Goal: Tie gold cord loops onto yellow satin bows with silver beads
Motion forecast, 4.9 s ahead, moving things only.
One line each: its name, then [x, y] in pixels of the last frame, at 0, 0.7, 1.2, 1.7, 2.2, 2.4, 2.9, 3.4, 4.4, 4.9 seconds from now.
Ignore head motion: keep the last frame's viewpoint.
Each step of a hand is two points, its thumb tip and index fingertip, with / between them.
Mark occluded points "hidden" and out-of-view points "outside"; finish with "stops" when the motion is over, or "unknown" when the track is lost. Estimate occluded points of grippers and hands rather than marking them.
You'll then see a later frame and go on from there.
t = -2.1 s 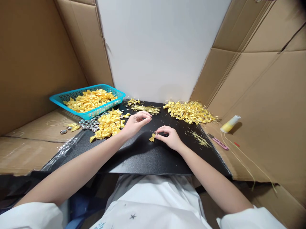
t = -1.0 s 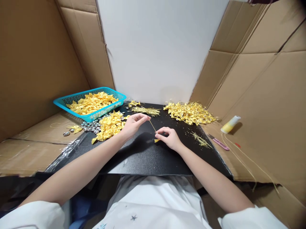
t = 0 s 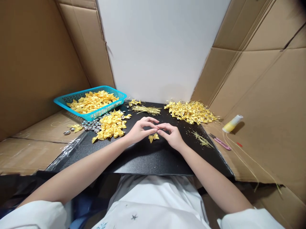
yellow satin bow with silver bead: [153, 137] [156, 139] [157, 137] [160, 134] stops
thin gold cord: [157, 130] [158, 133] [161, 134] [166, 134] [167, 135] [164, 132] hidden hidden hidden hidden
left hand: [158, 130]/[158, 130] [158, 131]/[160, 128] [157, 140]/[159, 140] [160, 138]/[160, 135] [160, 137]/[157, 134] [160, 137]/[156, 135] [160, 135]/[155, 134] stops
right hand: [157, 131]/[155, 128] [158, 131]/[157, 131] [166, 126]/[167, 127] [176, 120]/[180, 127] [175, 123]/[181, 131] [165, 132]/[172, 139] [163, 137]/[169, 142] stops

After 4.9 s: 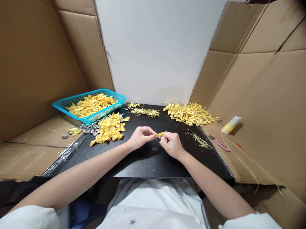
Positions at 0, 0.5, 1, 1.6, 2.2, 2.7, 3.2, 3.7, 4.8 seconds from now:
yellow satin bow with silver bead: [160, 135] [160, 135] [160, 134] [158, 131] [158, 132] [159, 132] [157, 129] [159, 135] [159, 134]
left hand: [159, 137]/[156, 136] [159, 137]/[155, 137] [159, 137]/[156, 137] [156, 134]/[156, 135] [156, 134]/[155, 134] [157, 135]/[154, 136] [156, 131]/[152, 130] [158, 135]/[156, 135] [158, 134]/[156, 135]
right hand: [162, 140]/[168, 144] [162, 139]/[168, 144] [162, 139]/[168, 144] [161, 136]/[165, 143] [161, 137]/[164, 144] [161, 137]/[162, 144] [162, 136]/[163, 143] [162, 136]/[166, 143] [162, 136]/[165, 144]

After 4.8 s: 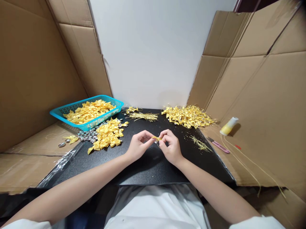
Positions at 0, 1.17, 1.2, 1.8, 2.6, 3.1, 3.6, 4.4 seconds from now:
right hand: [160, 141]/[164, 148] [158, 141]/[160, 146] [158, 141]/[160, 146] [154, 144]/[158, 138] [159, 142]/[159, 145] [160, 143]/[162, 149] stops

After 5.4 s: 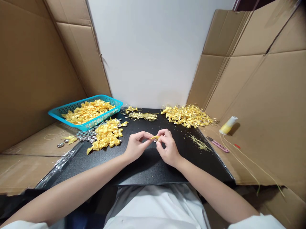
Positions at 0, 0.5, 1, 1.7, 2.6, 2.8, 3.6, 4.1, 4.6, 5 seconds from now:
yellow satin bow with silver bead: [155, 137] [155, 136] [156, 137] [156, 140] [156, 139] [155, 138] [157, 143] [153, 143] [158, 146] [157, 143]
left hand: [155, 139]/[153, 140] [153, 138]/[153, 138] [153, 140]/[153, 142] [153, 142]/[154, 145] [153, 141]/[153, 143] [154, 140]/[152, 140] [155, 144]/[154, 145] [154, 143]/[154, 146] [155, 144]/[154, 146] [156, 144]/[156, 144]
right hand: [159, 142]/[160, 147] [156, 139]/[155, 143] [156, 141]/[155, 147] [155, 143]/[154, 147] [161, 138]/[160, 137] [158, 141]/[156, 137] [153, 148]/[156, 144] [155, 140]/[156, 144] [159, 133]/[160, 135] [164, 128]/[165, 130]

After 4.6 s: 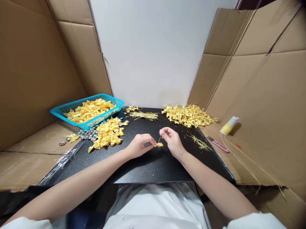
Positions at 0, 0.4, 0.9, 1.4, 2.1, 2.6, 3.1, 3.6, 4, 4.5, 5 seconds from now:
yellow satin bow with silver bead: [159, 145] [158, 143] [158, 144] [158, 145] [156, 140] [156, 140] [157, 141] [159, 143] [157, 141] [154, 139] [153, 138]
thin gold cord: [160, 138] [160, 138] [161, 136] stops
left hand: [156, 143]/[155, 146] [157, 143]/[157, 143] [159, 145]/[157, 146] [159, 147]/[157, 147] [156, 138]/[156, 138] [155, 136]/[157, 137] [157, 141]/[159, 138] [158, 143]/[159, 140] [159, 143]/[159, 138] [158, 142]/[156, 139] [157, 140]/[156, 138]
right hand: [160, 132]/[161, 134] [165, 128]/[166, 129] [168, 126]/[169, 125] [172, 123]/[172, 123] [174, 122]/[177, 124] [173, 125]/[175, 126] stops

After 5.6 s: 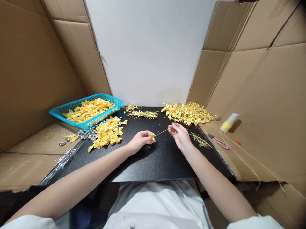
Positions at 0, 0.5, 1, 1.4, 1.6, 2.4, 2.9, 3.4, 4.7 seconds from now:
yellow satin bow with silver bead: [152, 137] [152, 137] [152, 135] [153, 135] [153, 135] [158, 151] [159, 152] [159, 152] [162, 152]
thin gold cord: [162, 132] [162, 132] [161, 131] [161, 131] [161, 131] [160, 139] stops
left hand: [153, 141]/[155, 137] [153, 141]/[155, 133] [153, 137]/[153, 132] [152, 135]/[153, 132] [152, 135]/[154, 132] [159, 154]/[156, 153] [161, 160]/[162, 153] [160, 157]/[164, 152] [161, 159]/[164, 147]
right hand: [171, 124]/[173, 124] [171, 124]/[173, 124] [171, 124]/[173, 124] [171, 124]/[173, 124] [172, 124]/[173, 124] [164, 126]/[167, 127] [156, 132]/[159, 130] [155, 132]/[160, 132] [164, 139]/[159, 133]

